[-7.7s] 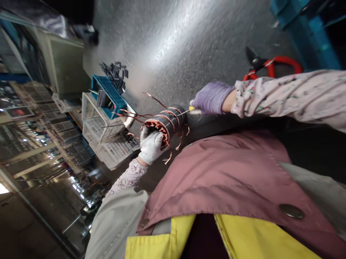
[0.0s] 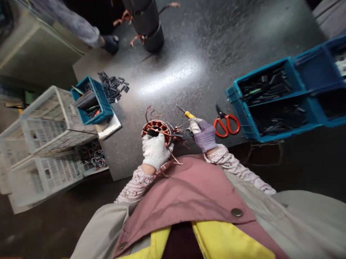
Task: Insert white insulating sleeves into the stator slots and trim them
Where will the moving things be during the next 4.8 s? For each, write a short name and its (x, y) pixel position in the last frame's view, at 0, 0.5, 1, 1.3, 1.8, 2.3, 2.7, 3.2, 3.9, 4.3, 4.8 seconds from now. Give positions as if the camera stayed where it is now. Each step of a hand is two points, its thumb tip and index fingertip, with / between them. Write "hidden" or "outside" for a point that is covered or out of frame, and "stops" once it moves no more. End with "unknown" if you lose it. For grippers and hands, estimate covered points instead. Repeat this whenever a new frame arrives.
left hand: (170, 144)/(163, 136) (170, 144)/(163, 137) (170, 144)/(163, 137) (170, 143)/(163, 136) (170, 144)/(163, 137) (170, 144)/(163, 139) (171, 145)/(164, 139) (171, 144)/(165, 139) (168, 145)/(162, 138) (169, 144)/(160, 143) (170, 144)/(161, 143)
right hand: (190, 121)/(187, 122) (186, 123)/(184, 121) (189, 121)/(187, 119) (183, 123)/(181, 120) (176, 121)/(175, 122) (184, 124)/(184, 126) (186, 124)/(184, 126) (184, 126)/(182, 126) (185, 126)/(181, 128) (192, 131)/(188, 129) (186, 133)/(182, 131)

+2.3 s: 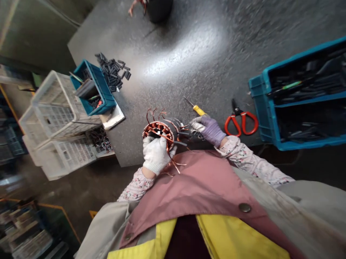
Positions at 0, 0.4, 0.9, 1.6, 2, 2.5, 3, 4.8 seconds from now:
left hand: (173, 146)/(165, 139) (173, 146)/(166, 139) (174, 146)/(167, 139) (170, 147)/(165, 138) (172, 145)/(162, 144) (172, 145)/(163, 144) (170, 144)/(162, 142) (155, 134)/(158, 130)
right hand: (190, 123)/(190, 125) (192, 123)/(190, 124) (189, 125)/(187, 124) (191, 125)/(187, 126) (199, 130)/(194, 126) (192, 130)/(188, 127) (185, 129)/(180, 129) (174, 147)/(164, 137)

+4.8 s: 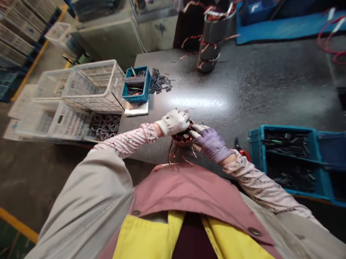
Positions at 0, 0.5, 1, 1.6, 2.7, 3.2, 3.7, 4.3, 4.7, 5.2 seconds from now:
yellow-handled screwdriver: (210, 132) (210, 132) (210, 132) (210, 132) (210, 132) (209, 134) (212, 143) (214, 143) (212, 143) (235, 141)
left hand: (187, 123)/(186, 124) (180, 120)/(177, 119) (188, 132)/(185, 132) (195, 144)/(192, 147) (181, 126)/(183, 126) (184, 123)/(184, 123) (185, 124)/(187, 124) (185, 123)/(187, 124) (185, 123)/(187, 124) (180, 125)/(180, 123)
right hand: (193, 142)/(189, 131) (190, 139)/(187, 131) (190, 140)/(188, 132) (191, 139)/(188, 131) (217, 126)/(219, 127) (210, 142)/(213, 135) (225, 155)/(224, 147) (226, 153)/(224, 146) (221, 152)/(219, 146) (239, 149)/(237, 150)

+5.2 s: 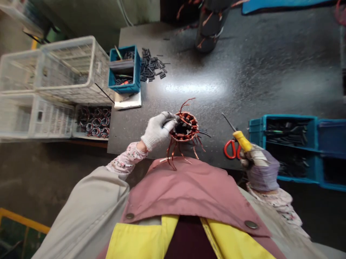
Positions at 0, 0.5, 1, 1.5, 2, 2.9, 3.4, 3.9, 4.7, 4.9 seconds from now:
yellow-handled screwdriver: (240, 137) (221, 136) hidden hidden hidden hidden (219, 134) stops
copper-wound stator: (184, 127) (186, 128) (184, 128) (180, 122) (156, 118) stops
left hand: (181, 123)/(180, 120) (175, 131)/(178, 129) (188, 126)/(189, 125) (185, 143)/(184, 138) (164, 128)/(164, 127) (185, 131)/(189, 120) (179, 114)/(179, 112) (183, 130)/(183, 122) (187, 134)/(184, 134) (190, 137)/(188, 137)
right hand: (244, 146)/(241, 146) (221, 141)/(222, 141) (184, 93)/(182, 91) (204, 113)/(201, 112) (185, 123)/(186, 121) (191, 125)/(188, 122) (191, 127)/(186, 124) (187, 130)/(185, 125) (189, 127)/(183, 125) (191, 130)/(184, 124)

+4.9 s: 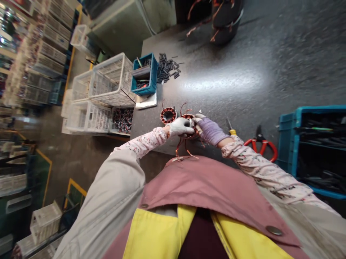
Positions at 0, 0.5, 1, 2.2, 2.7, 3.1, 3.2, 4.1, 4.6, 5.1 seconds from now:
copper-wound stator: (188, 127) (189, 127) (189, 125) (165, 112) stops
left hand: (194, 131)/(192, 132) (187, 120)/(190, 127) (191, 122)/(191, 117) (172, 123)/(170, 118) (191, 123)/(197, 116) (193, 122)/(193, 123) (191, 123)/(191, 123) (193, 138)/(189, 138) (181, 127)/(179, 128) (179, 126)/(180, 128)
right hand: (196, 125)/(191, 119) (199, 133)/(191, 125) (184, 104)/(181, 106) (197, 119)/(199, 119) (198, 126)/(198, 123) (199, 127)/(199, 120) (195, 133)/(197, 122) (194, 133)/(195, 125) (210, 115)/(204, 115) (187, 131)/(185, 121)

